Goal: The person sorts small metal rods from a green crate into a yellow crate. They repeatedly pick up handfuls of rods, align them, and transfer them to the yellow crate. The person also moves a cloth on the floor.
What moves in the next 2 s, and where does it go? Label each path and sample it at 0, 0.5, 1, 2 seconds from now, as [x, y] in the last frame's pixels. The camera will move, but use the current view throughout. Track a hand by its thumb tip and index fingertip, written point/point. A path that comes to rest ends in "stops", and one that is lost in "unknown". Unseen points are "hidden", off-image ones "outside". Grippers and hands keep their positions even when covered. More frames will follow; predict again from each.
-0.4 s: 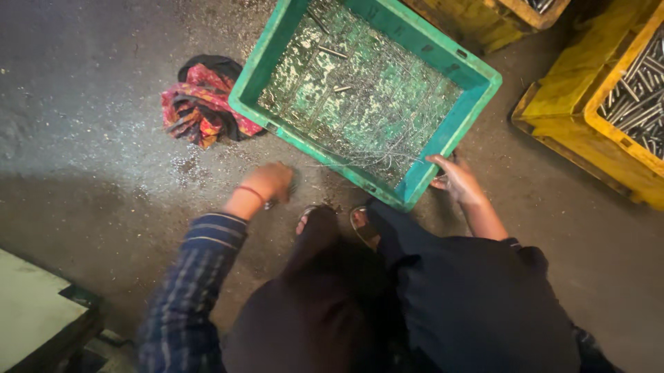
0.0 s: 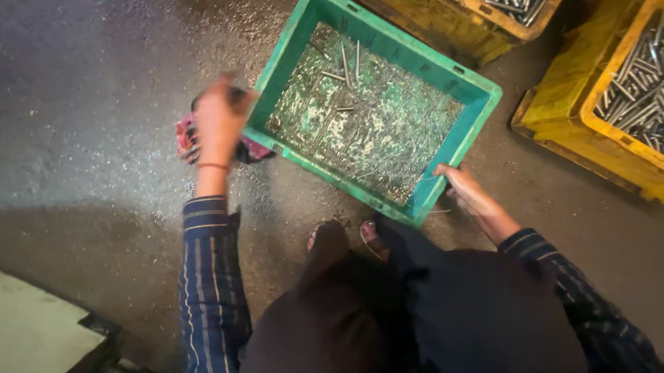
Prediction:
green plastic crate: [368, 107] [371, 124] [370, 118] outside
red and black patterned cloth: [220, 130] [233, 140] [243, 147] [218, 100]
small metal rod: [358, 60] [374, 75] [365, 59] outside
left hand: [258, 95]/[235, 73] [244, 159]/[224, 151] [309, 150]/[271, 151] [214, 104]/[194, 96]
right hand: [434, 167]/[434, 167] [438, 193]/[435, 200] [435, 161]/[440, 160] outside

